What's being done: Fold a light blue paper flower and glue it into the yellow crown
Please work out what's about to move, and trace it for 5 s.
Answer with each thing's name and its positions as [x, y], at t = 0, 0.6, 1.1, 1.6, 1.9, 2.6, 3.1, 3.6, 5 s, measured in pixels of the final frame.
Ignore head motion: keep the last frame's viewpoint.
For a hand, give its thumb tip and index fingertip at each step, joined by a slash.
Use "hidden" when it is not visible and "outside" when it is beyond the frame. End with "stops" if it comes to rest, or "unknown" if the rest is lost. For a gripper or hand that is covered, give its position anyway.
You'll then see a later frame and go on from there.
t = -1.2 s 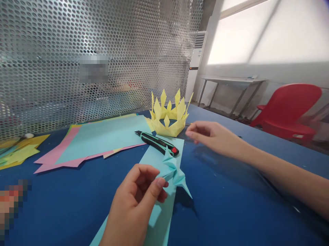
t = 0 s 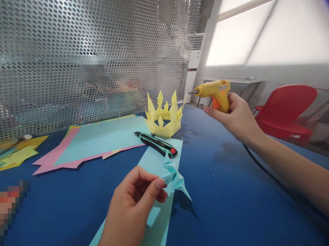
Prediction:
yellow hot glue gun: [215, 92] [206, 125] [191, 140] [196, 140] [197, 141] [197, 141] [199, 139] [200, 139] [204, 134]
left hand: [164, 174]/[160, 189] [163, 172]/[159, 185] [161, 173]/[158, 188] [162, 173]/[157, 187] [161, 171]/[156, 187] [160, 171]/[156, 188] stops
right hand: [202, 109]/[213, 104] [199, 134]/[202, 124] [189, 142]/[187, 134] [192, 142]/[193, 134] [192, 143]/[193, 135] [192, 143]/[192, 134] [194, 141]/[199, 134] [195, 140]/[198, 133] [199, 134]/[205, 132]

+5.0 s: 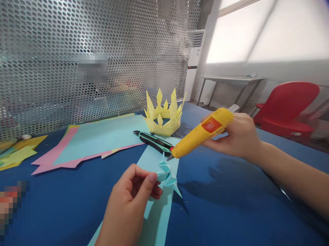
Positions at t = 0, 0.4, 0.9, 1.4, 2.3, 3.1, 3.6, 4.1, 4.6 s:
yellow hot glue gun: [204, 132] [201, 137] [201, 136] [200, 136] [204, 140] [201, 137] stops
right hand: [198, 132]/[204, 130] [198, 133]/[204, 135] [199, 133]/[204, 135] [200, 132]/[204, 135] [203, 134]/[209, 138] [202, 133]/[203, 135] stops

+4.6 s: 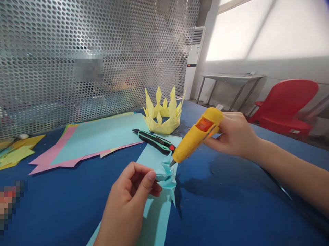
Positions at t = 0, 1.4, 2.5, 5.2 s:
yellow hot glue gun: [199, 133] [204, 117] [208, 129] [208, 129]
right hand: [202, 130]/[201, 131] [202, 123]/[213, 125] [200, 112]/[199, 105] unknown

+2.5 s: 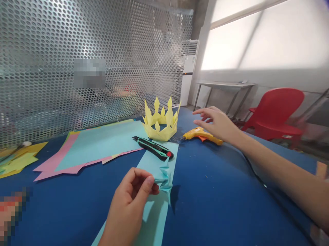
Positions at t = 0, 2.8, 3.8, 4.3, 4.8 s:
yellow paper crown: [160, 124] [160, 124] [160, 124] [145, 197] [117, 243]

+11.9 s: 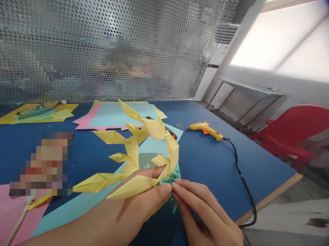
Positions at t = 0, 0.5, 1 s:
light blue folded paper flower: [171, 180] [178, 192] [177, 194]
right hand: [179, 196]/[171, 190] [183, 197]/[173, 172] [180, 201]/[171, 187]

